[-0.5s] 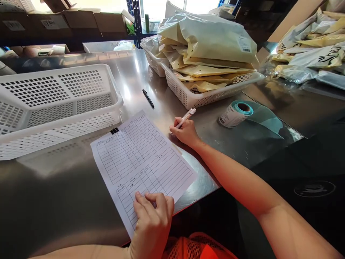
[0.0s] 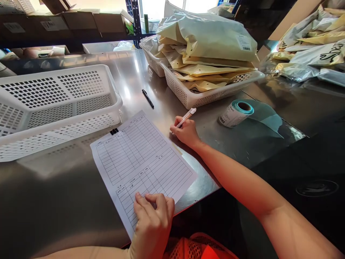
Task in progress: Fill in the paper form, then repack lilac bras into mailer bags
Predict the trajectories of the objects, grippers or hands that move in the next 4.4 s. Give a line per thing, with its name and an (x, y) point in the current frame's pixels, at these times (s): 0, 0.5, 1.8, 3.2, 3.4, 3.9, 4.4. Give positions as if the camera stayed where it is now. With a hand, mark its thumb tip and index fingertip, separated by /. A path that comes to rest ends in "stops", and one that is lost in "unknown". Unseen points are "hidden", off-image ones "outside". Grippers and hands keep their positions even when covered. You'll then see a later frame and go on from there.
paper form with binder clip: (141, 169) (142, 169) (143, 165) (146, 164) stops
white and pink pen: (184, 120) (183, 119) (161, 152) (153, 164) (153, 164) (153, 162) (151, 162)
left hand: (152, 202)/(153, 202) (153, 202)/(154, 203) (166, 201)/(162, 197) (171, 204)/(174, 187) stops
right hand: (174, 127)/(178, 130) (173, 128)/(178, 130) (135, 164)/(148, 167) (134, 173)/(143, 179) stops

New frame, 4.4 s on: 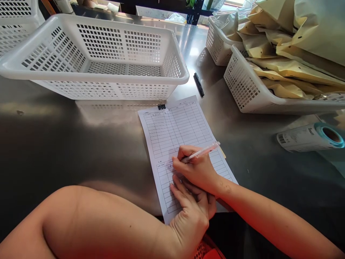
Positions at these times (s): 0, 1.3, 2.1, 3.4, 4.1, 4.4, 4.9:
paper form with binder clip: (180, 150) (179, 150) (179, 150) (171, 153) (175, 152) (168, 149) (167, 151)
white and pink pen: (199, 153) (204, 153) (203, 152) (222, 145) (242, 126) (234, 131) (232, 131)
left hand: (198, 200)/(209, 187) (202, 200)/(208, 186) (198, 201)/(207, 186) (209, 203)/(204, 186) (207, 181)/(203, 175) (201, 170)/(197, 163) (208, 174)/(203, 168)
right hand: (177, 157)/(187, 166) (178, 155)/(189, 165) (179, 156)/(190, 165) (186, 145)/(197, 153) (207, 126)/(210, 135) (200, 135)/(206, 143) (198, 135)/(203, 144)

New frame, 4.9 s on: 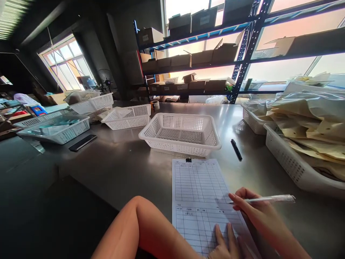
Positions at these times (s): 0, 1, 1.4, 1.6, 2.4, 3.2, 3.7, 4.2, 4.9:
paper form with binder clip: (202, 206) (200, 207) (197, 208) (197, 209) (196, 213) (194, 211) stops
white and pink pen: (263, 199) (258, 201) (264, 209) (244, 205) (237, 215) (234, 212) (235, 212) (243, 215) (239, 215)
left hand: outside/(246, 248) outside/(255, 255) outside outside outside outside outside stops
right hand: (228, 192)/(237, 206) (227, 194)/(234, 204) (226, 191)/(235, 200) (213, 196)/(226, 211) (209, 206)/(220, 220) (211, 207)/(222, 219) (211, 208)/(223, 220) (214, 207)/(226, 221) (214, 210)/(226, 222)

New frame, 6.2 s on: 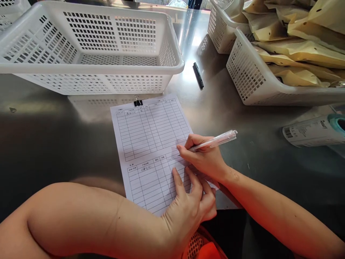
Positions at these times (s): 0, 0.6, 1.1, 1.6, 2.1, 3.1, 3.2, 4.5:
paper form with binder clip: (157, 155) (156, 155) (156, 154) (157, 155) (156, 154) (158, 155) (157, 155) (173, 172)
white and pink pen: (210, 143) (209, 145) (210, 144) (209, 147) (208, 145) (233, 131) (239, 126) (219, 133)
left hand: (206, 203)/(213, 192) (206, 203)/(212, 192) (206, 203)/(212, 191) (206, 203)/(213, 192) (205, 202)/(212, 190) (203, 202)/(211, 190) (202, 202)/(211, 191) (137, 137)/(128, 131)
right hand: (179, 146)/(192, 155) (180, 148)/(191, 157) (178, 147)/(191, 157) (179, 147)/(191, 156) (179, 148)/(192, 157) (195, 128)/(206, 140) (202, 119)/(212, 131) (201, 120)/(202, 126)

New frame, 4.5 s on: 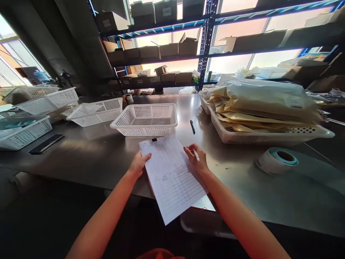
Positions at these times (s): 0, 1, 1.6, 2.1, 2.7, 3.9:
paper form with binder clip: (170, 175) (161, 172) (162, 175) (162, 175) (138, 107) (140, 128)
white and pink pen: (196, 155) (204, 154) (202, 143) hidden hidden (171, 136)
white perforated plastic basket: (147, 119) (147, 119) (147, 119) (147, 119) (147, 119) (141, 127)
left hand: (154, 154)/(150, 151) (142, 164)/(143, 160) (143, 165)/(143, 162) (142, 165)/(142, 161) (127, 114)/(127, 108) (132, 130)/(133, 133)
right hand: (184, 147)/(188, 152) (192, 141)/(191, 145) (194, 140)/(197, 147) (192, 139)/(204, 151) (199, 137)/(204, 149) (174, 135)/(175, 126)

